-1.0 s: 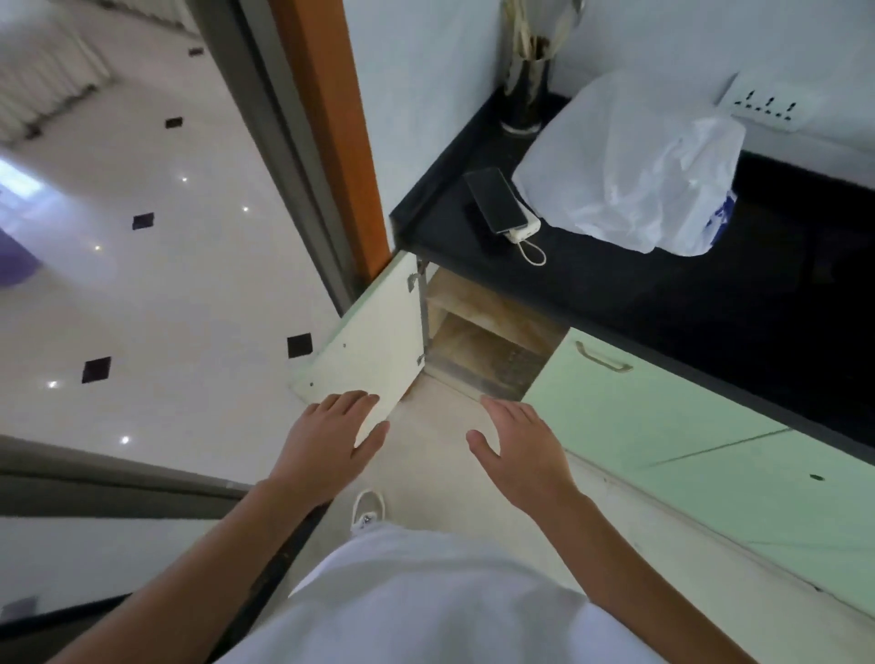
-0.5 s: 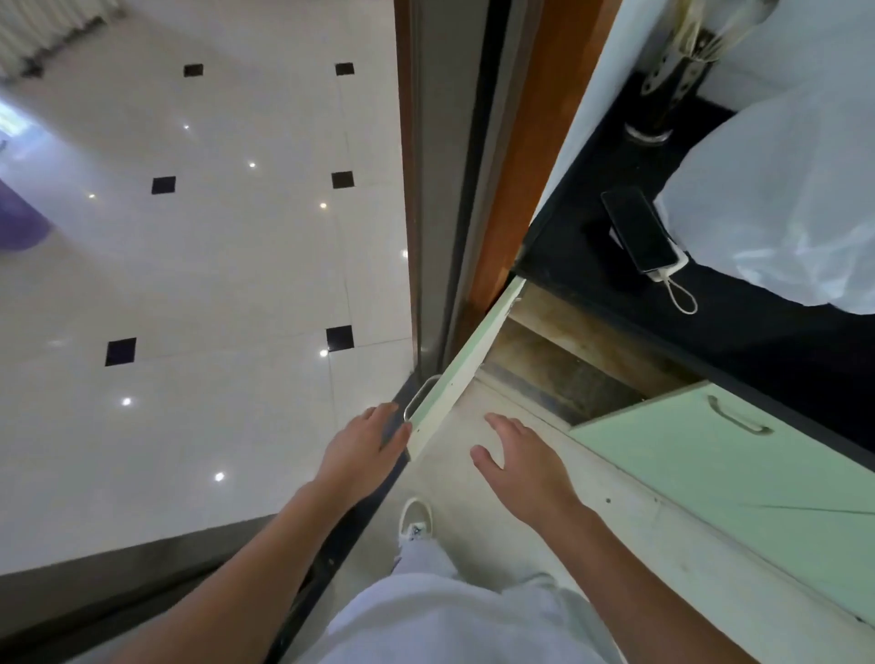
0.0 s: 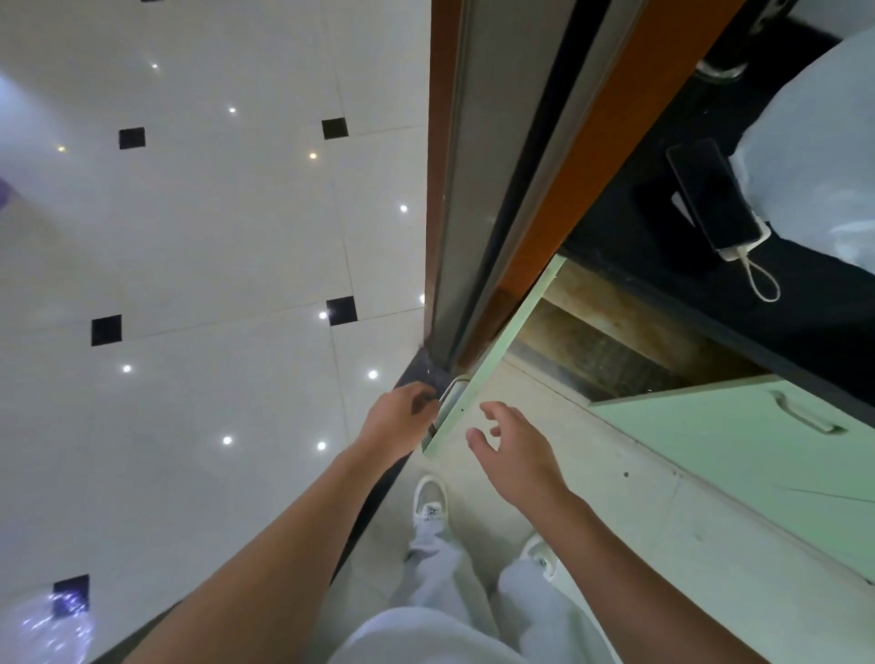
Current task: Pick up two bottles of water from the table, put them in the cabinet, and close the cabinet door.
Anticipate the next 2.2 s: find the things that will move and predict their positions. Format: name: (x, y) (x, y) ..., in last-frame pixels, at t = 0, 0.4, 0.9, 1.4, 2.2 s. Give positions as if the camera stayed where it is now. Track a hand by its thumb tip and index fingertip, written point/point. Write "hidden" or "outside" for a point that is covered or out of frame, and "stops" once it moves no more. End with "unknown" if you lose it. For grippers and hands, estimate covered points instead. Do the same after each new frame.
light green cabinet door: (494, 356) (516, 368) (588, 378) (647, 378) (688, 338)
left hand: (433, 402)/(437, 401) (478, 427)/(477, 429) (571, 454)/(571, 446) (635, 434)/(630, 432) (682, 379)/(661, 385)
right hand: (472, 425)/(481, 403) (500, 446)/(512, 422) (630, 491)/(627, 465) (723, 483)/(713, 458) (752, 417)/(775, 394)

